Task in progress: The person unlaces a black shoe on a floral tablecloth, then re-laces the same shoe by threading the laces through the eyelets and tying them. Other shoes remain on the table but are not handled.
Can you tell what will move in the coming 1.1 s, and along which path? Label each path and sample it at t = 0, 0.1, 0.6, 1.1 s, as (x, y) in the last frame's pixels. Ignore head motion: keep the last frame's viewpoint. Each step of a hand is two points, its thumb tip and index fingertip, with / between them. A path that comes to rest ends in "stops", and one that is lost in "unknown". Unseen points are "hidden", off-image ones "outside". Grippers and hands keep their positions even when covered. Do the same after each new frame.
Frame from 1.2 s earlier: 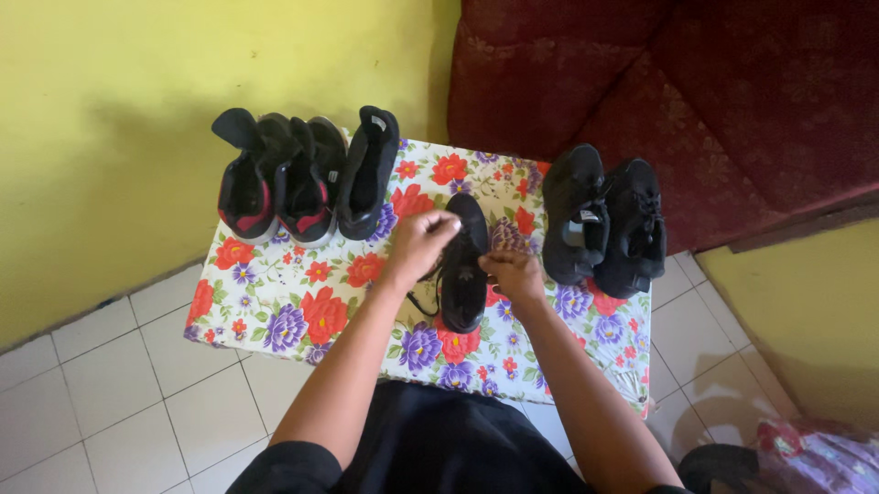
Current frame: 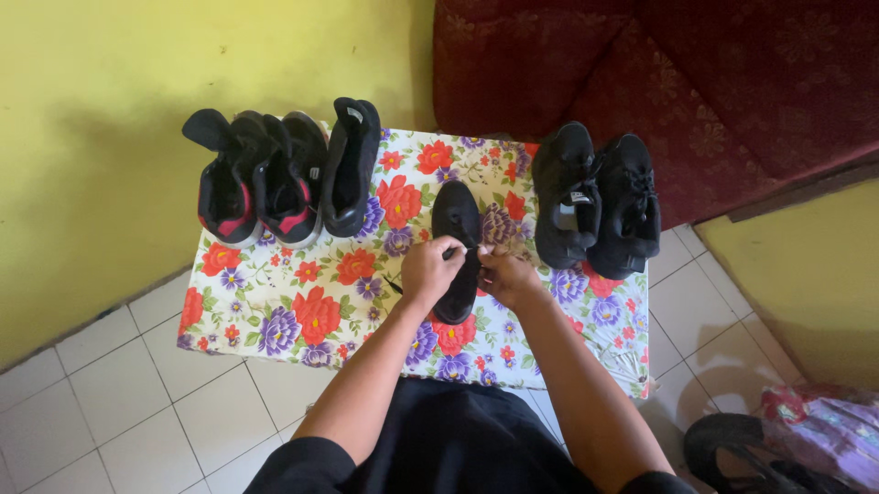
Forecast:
right hand: (479, 251)/(490, 254) (478, 252)/(484, 257) (470, 254)/(470, 247) (472, 249)/(470, 247)

